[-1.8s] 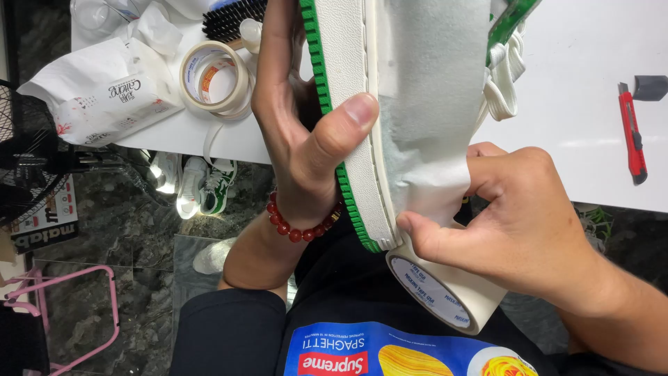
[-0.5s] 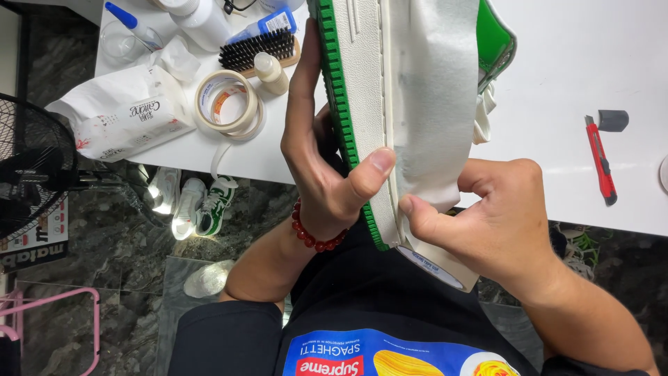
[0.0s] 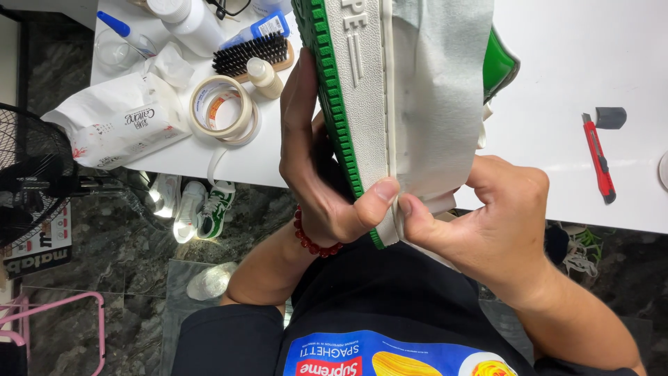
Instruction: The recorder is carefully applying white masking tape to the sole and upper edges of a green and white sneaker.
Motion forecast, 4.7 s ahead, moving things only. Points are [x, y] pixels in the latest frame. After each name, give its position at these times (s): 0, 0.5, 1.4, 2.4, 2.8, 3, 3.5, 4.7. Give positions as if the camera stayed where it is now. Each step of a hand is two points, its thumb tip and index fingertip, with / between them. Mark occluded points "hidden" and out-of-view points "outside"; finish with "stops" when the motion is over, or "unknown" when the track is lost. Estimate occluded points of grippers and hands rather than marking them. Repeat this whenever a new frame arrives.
green and white sneaker: [397, 99] [404, 108] [394, 125] [398, 127] [394, 127] [396, 125] [388, 117] [393, 117]
wide roll of white masking tape: [433, 242] [437, 261] [448, 290] [444, 295] [442, 288] [441, 286] [440, 280] [444, 269]
left hand: [383, 183]/[303, 55] [368, 143]/[312, 33] [345, 115]/[339, 38] [352, 114]/[354, 53] [349, 113]/[346, 49] [346, 108]/[351, 56] [327, 69]/[348, 54] [338, 81]/[357, 46]
right hand: [405, 200]/[418, 166] [409, 219]/[409, 180] [407, 238]/[401, 197] [405, 246]/[416, 207] [409, 246]/[410, 196] [412, 251]/[411, 204] [417, 246]/[408, 226] [407, 244]/[412, 213]

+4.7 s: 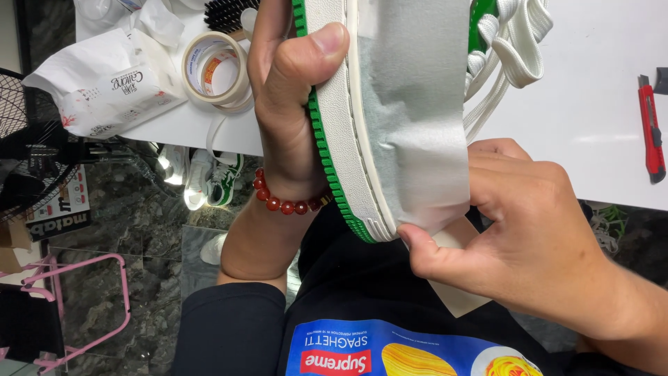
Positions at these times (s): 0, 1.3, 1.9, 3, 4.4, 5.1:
green and white sneaker: [391, 92] [455, 52] [443, 38] [442, 54] [421, 60] [426, 63]
wide roll of white masking tape: [451, 269] [449, 261] [453, 263] [454, 252] [417, 249] [428, 245]
left hand: [318, 47]/[347, 4] [397, 86]/outside [377, 109]/outside [389, 122]/outside [347, 94]/outside [357, 127]/outside
right hand: [409, 239]/[415, 205] [429, 184]/[422, 150] [429, 201]/[416, 167] [432, 196]/[428, 159] [415, 213]/[400, 184] [411, 214]/[421, 184]

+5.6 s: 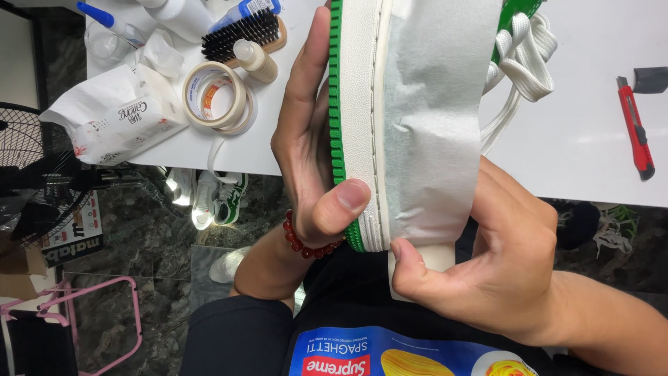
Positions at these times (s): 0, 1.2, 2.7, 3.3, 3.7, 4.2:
green and white sneaker: [415, 107] [412, 106] [408, 108] [401, 105] [395, 103] [396, 120]
wide roll of white masking tape: [423, 269] [418, 280] [428, 274] [418, 284] [426, 250] [388, 243]
left hand: [361, 192]/[317, 18] [355, 165]/[328, 27] [353, 137]/[338, 25] [329, 121]/[332, 12] [318, 102]/[346, 24] [329, 150]/[327, 22]
right hand: [400, 239]/[420, 173] [403, 242]/[410, 163] [408, 228]/[394, 177] [423, 231]/[398, 189] [402, 290]/[397, 172] [412, 258]/[402, 195]

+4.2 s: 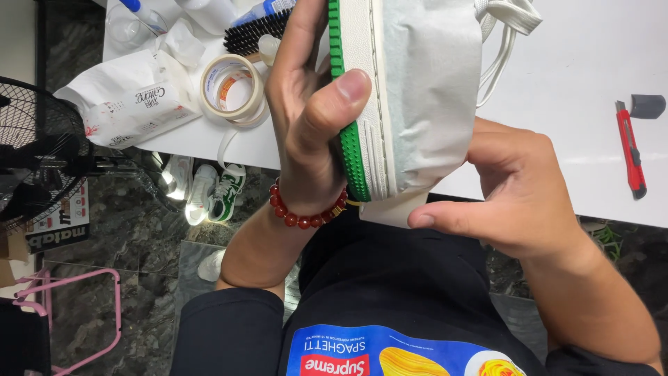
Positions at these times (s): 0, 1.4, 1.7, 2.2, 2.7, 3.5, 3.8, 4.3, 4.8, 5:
green and white sneaker: [409, 81] [410, 79] [410, 79] [416, 74] [416, 69] [416, 68] [415, 73] stops
wide roll of white masking tape: [395, 207] [425, 226] [421, 220] [423, 212] [421, 199] [422, 210] [414, 210] [436, 200] [416, 215] [419, 217]
left hand: [349, 93]/outside [339, 69]/outside [339, 68]/outside [345, 60]/outside [350, 70]/outside [368, 106]/outside [353, 102]/outside [359, 106]/outside [329, 102]/outside [330, 104]/outside
right hand: [416, 221]/[409, 162] [415, 191]/[440, 145] [409, 191]/[422, 125] [405, 186]/[436, 139] [412, 168]/[451, 94] [411, 177]/[455, 86] [409, 181]/[449, 85] [396, 188]/[462, 89] [379, 212]/[450, 123] [383, 213]/[454, 126]

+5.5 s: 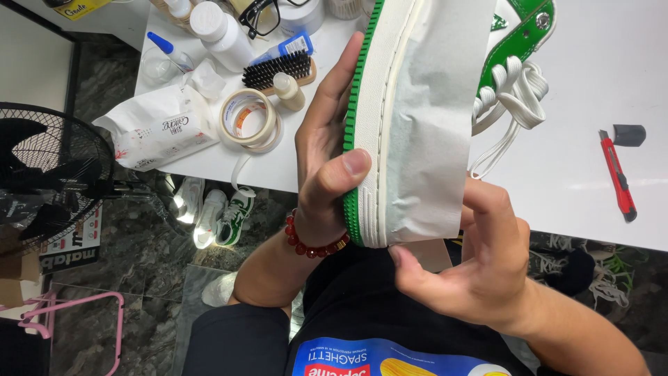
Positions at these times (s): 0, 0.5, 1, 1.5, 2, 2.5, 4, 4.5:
green and white sneaker: [428, 113] [427, 110] [414, 99] [448, 121] [454, 138] [458, 129] [614, 158] [593, 170]
wide roll of white masking tape: [423, 254] [415, 243] [409, 234] [443, 256] [456, 262] [458, 257] [553, 279] [562, 307]
left hand: [357, 165]/[359, 50] [394, 205]/[347, 89] [379, 140]/[343, 33] [408, 184]/[401, 67] [424, 196]/[435, 97] [432, 196]/[445, 124] [614, 222]/[602, 160] [559, 237]/[580, 168]
right hand: [395, 251]/[443, 184] [414, 205]/[461, 153] [426, 208]/[424, 152] [462, 189]/[454, 145] [473, 190]/[453, 153] [452, 188]/[449, 146] [564, 208]/[553, 159] [566, 221]/[556, 175]

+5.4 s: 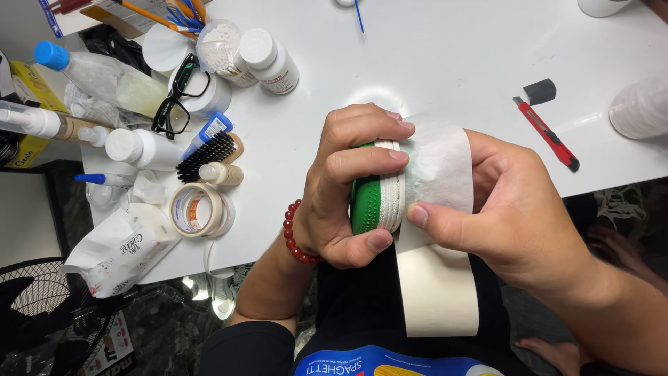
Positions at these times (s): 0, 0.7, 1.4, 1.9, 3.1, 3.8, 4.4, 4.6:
green and white sneaker: [402, 180] [399, 179] [385, 173] [379, 181] [382, 174] [390, 181] [388, 173] [385, 168]
wide roll of white masking tape: [438, 287] [434, 284] [426, 283] [421, 287] [426, 277] [429, 288] [430, 277] [433, 279]
left hand: [389, 233]/[395, 160] [392, 225]/[393, 149] [371, 216]/[368, 134] [374, 220]/[359, 135] [373, 211]/[358, 136] [380, 220]/[366, 150] [387, 212]/[374, 138] [381, 211]/[367, 134]
right hand: [419, 212]/[403, 162] [413, 213]/[426, 144] [402, 219]/[418, 139] [395, 226]/[404, 150] [402, 204]/[407, 148] [397, 219]/[413, 146] [419, 278]/[450, 133] [425, 267]/[427, 157]

